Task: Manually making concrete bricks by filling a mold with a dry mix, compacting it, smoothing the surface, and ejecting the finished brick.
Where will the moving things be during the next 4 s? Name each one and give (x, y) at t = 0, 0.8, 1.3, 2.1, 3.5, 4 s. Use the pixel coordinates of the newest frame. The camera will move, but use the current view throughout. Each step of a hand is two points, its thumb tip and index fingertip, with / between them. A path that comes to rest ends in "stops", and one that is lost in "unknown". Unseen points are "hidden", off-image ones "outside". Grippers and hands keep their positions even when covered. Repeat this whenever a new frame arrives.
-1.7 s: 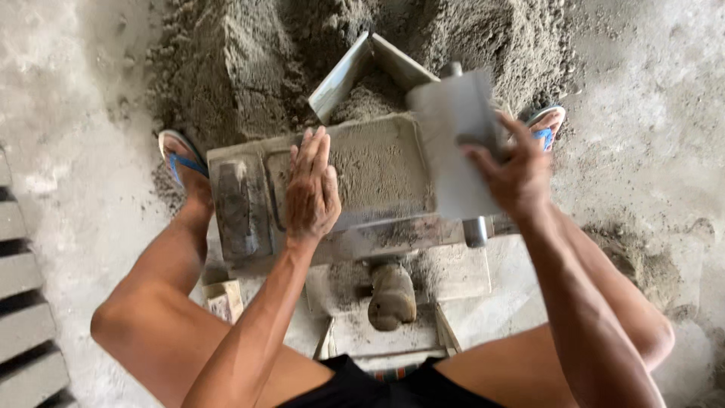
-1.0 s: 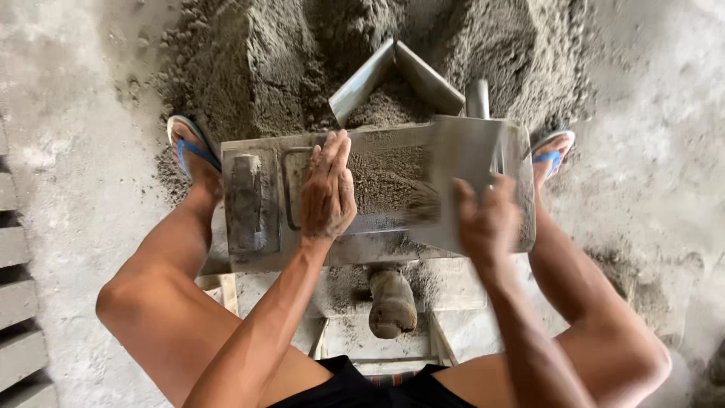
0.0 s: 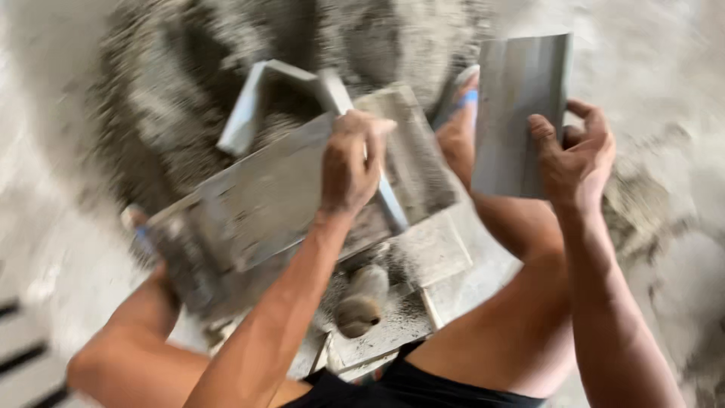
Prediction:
flat metal scraper plate: (519, 116) (603, 182) (642, 213) stops
steel pipe: (362, 150) (333, 156) (333, 156) (338, 162) (252, 210) (210, 237)
dark rectangular press plate: (187, 263) (187, 263) (187, 263) (240, 214) (286, 199) (283, 209)
left hand: (376, 138)/(385, 134) (534, 157)/(537, 138) (190, 238)/(185, 240) (218, 246)/(190, 224) (287, 233)/(248, 186) (268, 263)/(225, 212)
right hand: (529, 132)/(552, 115) (655, 151)/(668, 134) (267, 228)/(253, 215) (370, 174)/(377, 181) (241, 210)/(265, 198) (199, 237)/(238, 232)

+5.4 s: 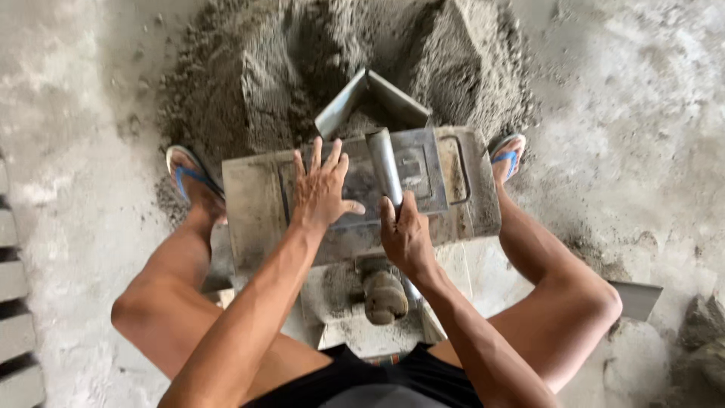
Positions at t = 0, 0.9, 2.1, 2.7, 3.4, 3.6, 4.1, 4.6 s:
steel pipe: (394, 210) (470, 173) stops
metal brick mold with handles: (372, 184) (372, 184) (390, 279) (394, 287) (388, 276) stops
dark rectangular press plate: (372, 181) (373, 185) (388, 283) (406, 346) (401, 303) (406, 307) (366, 273) (254, 208)
left hand: (364, 216)/(345, 161) (283, 160)/(290, 179) (321, 213)/(315, 231) (325, 284)/(330, 290) (396, 311)/(385, 292) (418, 344)/(407, 303) (379, 300)/(360, 269) (271, 207)/(245, 211)
right hand: (378, 202)/(386, 220) (470, 169)/(477, 159) (482, 260)/(471, 261) (463, 268)/(456, 284) (459, 308)/(452, 291) (454, 337)/(444, 314) (400, 295)/(389, 276) (261, 193)/(250, 187)

